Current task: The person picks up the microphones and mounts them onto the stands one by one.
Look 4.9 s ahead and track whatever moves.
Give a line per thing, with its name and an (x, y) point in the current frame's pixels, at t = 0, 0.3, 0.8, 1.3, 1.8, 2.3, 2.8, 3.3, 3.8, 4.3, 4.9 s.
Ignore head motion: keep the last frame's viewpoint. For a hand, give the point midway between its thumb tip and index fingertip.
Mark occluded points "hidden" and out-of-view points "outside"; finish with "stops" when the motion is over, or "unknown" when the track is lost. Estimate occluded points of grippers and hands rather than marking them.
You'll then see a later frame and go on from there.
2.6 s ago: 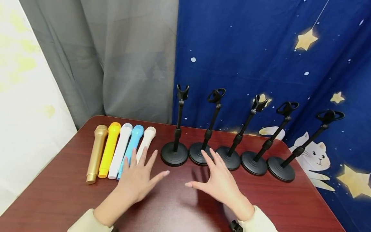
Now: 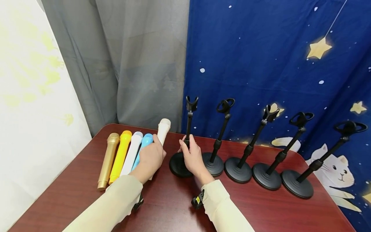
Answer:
cream microphone: (159, 143) (165, 136) (172, 123) (174, 97) (190, 92) (192, 96) (192, 105) (191, 107) (190, 101) stops
black microphone stand: (187, 140) (187, 142) (188, 145) stops
left hand: (155, 146) (161, 139) (170, 126) (174, 101) (194, 99) (198, 104) (197, 111) (198, 114) (199, 108) (198, 103) (198, 102)
right hand: (177, 142) (177, 143) (177, 146) (177, 149) stops

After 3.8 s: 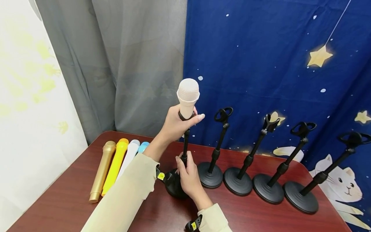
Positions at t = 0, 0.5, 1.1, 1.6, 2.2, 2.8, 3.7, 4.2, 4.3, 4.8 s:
cream microphone: (187, 108) (187, 107) (188, 107) (186, 134) stops
black microphone stand: (184, 157) (184, 157) (185, 157) (184, 159) (185, 157) (185, 157) (184, 158) (184, 165) stops
left hand: (196, 116) (195, 111) (194, 109) (174, 130) (185, 158) stops
right hand: (173, 159) (173, 159) (173, 159) (172, 166) (174, 176) stops

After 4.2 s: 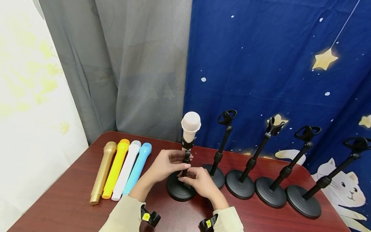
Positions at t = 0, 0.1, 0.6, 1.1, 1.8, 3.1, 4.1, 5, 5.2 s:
cream microphone: (189, 135) (189, 135) (189, 135) (189, 135) (189, 135) (189, 135) (189, 135) (190, 121) (190, 121)
black microphone stand: (185, 167) (185, 167) (186, 166) (186, 167) (186, 166) (186, 166) (186, 165) (186, 151) (186, 151)
left hand: (187, 160) (187, 161) (187, 161) (186, 162) (188, 160) (187, 163) (177, 189) (176, 178) (175, 177)
right hand: (176, 179) (176, 179) (177, 178) (176, 177) (176, 178) (175, 179) (177, 188) (178, 177) (178, 173)

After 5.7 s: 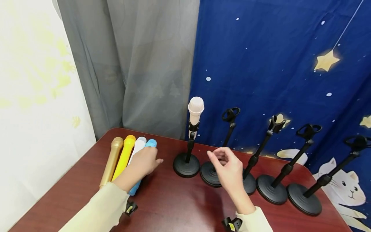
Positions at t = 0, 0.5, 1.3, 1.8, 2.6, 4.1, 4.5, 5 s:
blue microphone: (142, 167) (142, 167) (144, 167) (145, 167) (159, 158) (183, 137) (189, 133) (195, 116)
black microphone stand: (224, 146) (224, 146) (224, 146) (221, 153) (221, 155) (214, 173) (212, 175) (209, 178)
left hand: (155, 162) (145, 164) (145, 162) (147, 162) (157, 157) (186, 137) (194, 130) (202, 119)
right hand: (207, 153) (223, 139) (217, 138) (214, 142) (214, 149) (203, 170) (200, 173) (195, 176)

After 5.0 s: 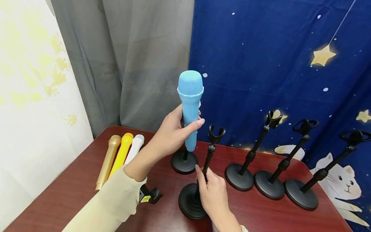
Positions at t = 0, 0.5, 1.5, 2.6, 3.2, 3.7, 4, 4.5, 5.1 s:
blue microphone: (191, 112) (208, 100) (217, 121) (215, 127) stops
left hand: (197, 115) (217, 101) (226, 127) (224, 131) (223, 134) (221, 136) (211, 128) (200, 164) (206, 182)
right hand: (192, 173) (192, 173) (193, 174) (193, 174) (193, 174) (191, 175) (189, 183) (188, 200) (188, 200)

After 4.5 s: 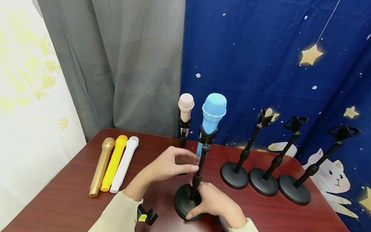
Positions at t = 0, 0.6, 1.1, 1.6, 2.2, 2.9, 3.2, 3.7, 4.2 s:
left hand: (194, 164) (201, 182) (200, 182) (199, 184) (199, 184) (202, 181) (203, 179) (202, 178) (201, 175)

